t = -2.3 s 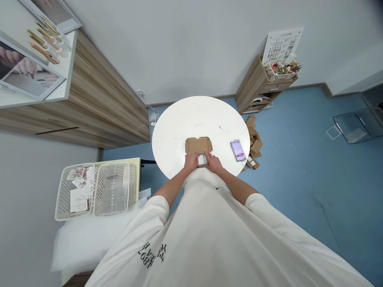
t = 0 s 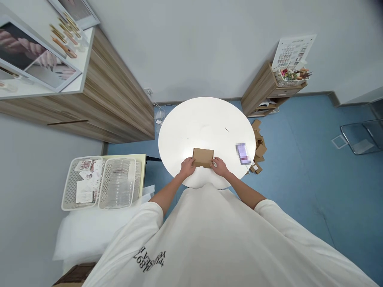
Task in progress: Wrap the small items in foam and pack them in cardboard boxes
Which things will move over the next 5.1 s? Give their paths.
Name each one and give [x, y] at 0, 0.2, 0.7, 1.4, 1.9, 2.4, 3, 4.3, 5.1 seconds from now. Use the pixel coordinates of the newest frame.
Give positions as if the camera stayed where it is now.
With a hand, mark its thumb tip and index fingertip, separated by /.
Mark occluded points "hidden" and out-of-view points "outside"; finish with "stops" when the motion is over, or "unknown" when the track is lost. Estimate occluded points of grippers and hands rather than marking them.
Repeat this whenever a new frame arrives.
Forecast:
brown cardboard mailer box: [203, 157] [203, 157] [202, 153] [202, 150] [202, 151] [202, 150] [202, 160] [237, 157] [290, 147]
left hand: [195, 166]/[196, 160] [196, 166]/[196, 157] [194, 156]/[192, 149] [194, 150]/[193, 146] [196, 156]/[193, 146] [192, 158]/[190, 145] [191, 168]/[191, 159] [226, 167]/[226, 156] [279, 158]/[277, 146]
right hand: [211, 166]/[211, 160] [211, 164]/[211, 156] [211, 157]/[213, 149] [213, 151]/[212, 145] [210, 155]/[212, 146] [210, 154]/[214, 144] [211, 165]/[214, 158] [247, 166]/[248, 157] [295, 159]/[301, 151]

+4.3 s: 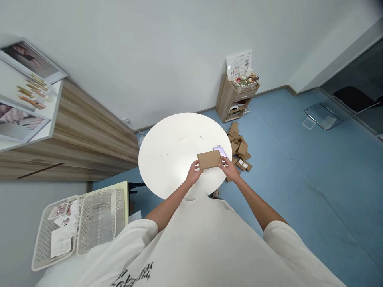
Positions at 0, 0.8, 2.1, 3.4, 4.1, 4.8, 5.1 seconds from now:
brown cardboard mailer box: [209, 159] [253, 138] hidden hidden hidden hidden hidden
small clear plastic case: hidden hidden hidden hidden [104, 225] [104, 221] [96, 215]
left hand: [202, 171]/[200, 161] [246, 150]/[242, 140] [218, 166]/[216, 159] [142, 212]/[139, 206] [101, 237]/[100, 224] [102, 233]/[98, 221] [94, 229]/[87, 219]
right hand: [220, 164]/[220, 156] [259, 147]/[263, 139] [228, 163]/[226, 159] [152, 197]/[149, 197] [107, 219]/[105, 219] [106, 216]/[109, 214] [102, 210]/[106, 207]

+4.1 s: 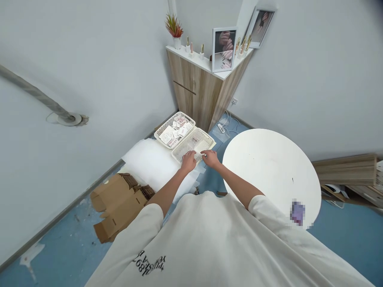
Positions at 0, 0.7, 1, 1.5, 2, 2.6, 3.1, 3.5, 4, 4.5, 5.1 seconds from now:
small clear plastic case: [199, 156] [198, 154] [201, 147] [232, 160] [257, 188] [259, 192] stops
left hand: [193, 161]/[197, 153] [193, 158]/[197, 150] [195, 152]/[196, 143] [227, 162]/[231, 156] [254, 190]/[255, 181] [256, 197]/[255, 193] [257, 196]/[258, 190] [257, 201]/[257, 196] [256, 198]/[257, 191] [260, 192]/[260, 187] [261, 190]/[260, 189]
right hand: [204, 156]/[200, 154] [200, 152]/[200, 152] [206, 148]/[206, 148] [241, 162]/[237, 162] [266, 192]/[265, 187] [267, 198]/[264, 191] [265, 203]/[262, 196] [264, 198]/[261, 190] [262, 204]/[263, 195] [269, 198]/[265, 195] [269, 196]/[264, 195]

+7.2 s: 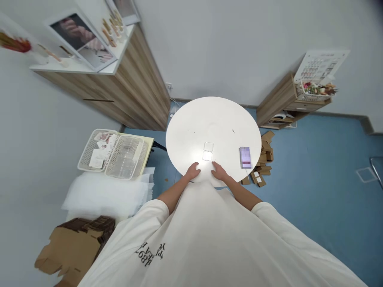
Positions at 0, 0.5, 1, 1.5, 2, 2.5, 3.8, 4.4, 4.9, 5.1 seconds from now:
card of press-on nails: hidden hidden hidden hidden [93, 159] [96, 155] [206, 156] stops
left hand: [199, 171]/[199, 164] [165, 166]/[164, 161] [119, 167]/[120, 160] [95, 164]/[94, 160] [98, 162]/[93, 158] [102, 156]/[92, 149] [197, 159]/[199, 156] [203, 163]/[204, 157] [203, 152]/[203, 146] [205, 150]/[205, 144]
right hand: [213, 171]/[212, 162] [194, 157]/[191, 152] [142, 161]/[139, 159] [123, 162]/[121, 161] [120, 162]/[118, 161] [114, 157]/[115, 156] [210, 157]/[210, 159] [212, 158]/[210, 157] [215, 152]/[215, 149] [213, 150]/[215, 146]

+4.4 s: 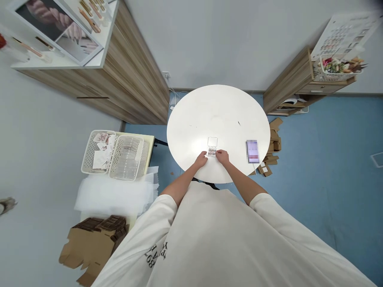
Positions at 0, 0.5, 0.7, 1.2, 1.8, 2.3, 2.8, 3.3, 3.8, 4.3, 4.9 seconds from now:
small clear plastic case: [212, 150] [212, 149] [212, 149] [210, 147] [209, 149] [210, 148] [210, 148] [210, 147] [206, 147] [196, 144] [186, 142]
card of press-on nails: [212, 152] [211, 151] [211, 151] [210, 149] [209, 149] [210, 148] [210, 148] [210, 147] [206, 147] [196, 144] [186, 142]
left hand: [207, 160]/[208, 153] [207, 148]/[207, 142] [209, 145]/[209, 140] [207, 145]/[206, 137] [205, 154]/[206, 146] [200, 163]/[206, 151] [199, 164]/[206, 151] [200, 164]/[206, 151] [198, 163]/[205, 150] [186, 160]/[194, 148] [177, 158]/[184, 146]
right hand: [217, 154]/[215, 153] [220, 147]/[220, 144] [218, 145]/[219, 140] [217, 137]/[217, 138] [215, 149]/[216, 146] [213, 164]/[213, 152] [214, 165]/[212, 152] [213, 164]/[212, 152] [209, 164]/[208, 151] [198, 160]/[198, 148] [188, 160]/[189, 145]

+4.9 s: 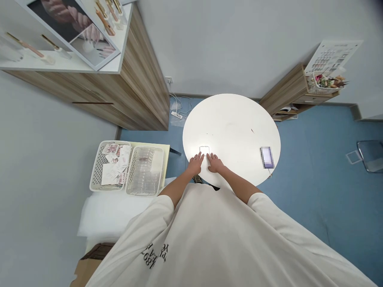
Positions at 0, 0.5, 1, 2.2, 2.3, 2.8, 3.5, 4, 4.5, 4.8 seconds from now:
white foam sheet: hidden hidden hidden [131, 206] [131, 206] [131, 206] [130, 207] [128, 217] [154, 207] [179, 195]
left hand: [198, 167]/[204, 154] [200, 174]/[203, 159] [213, 193]/[212, 177] [160, 229]/[156, 215] [158, 228]/[154, 214] [153, 229]/[151, 216] [153, 227]/[147, 213] [149, 235]/[145, 220] [173, 235]/[172, 221] [185, 220]/[185, 206]
right hand: [209, 169]/[208, 154] [213, 174]/[212, 160] [227, 189]/[225, 175] [182, 223]/[179, 214] [178, 227]/[175, 217] [171, 232]/[169, 222] [172, 236]/[170, 227] [164, 232]/[162, 226] [178, 211]/[177, 203] [202, 195]/[201, 187]

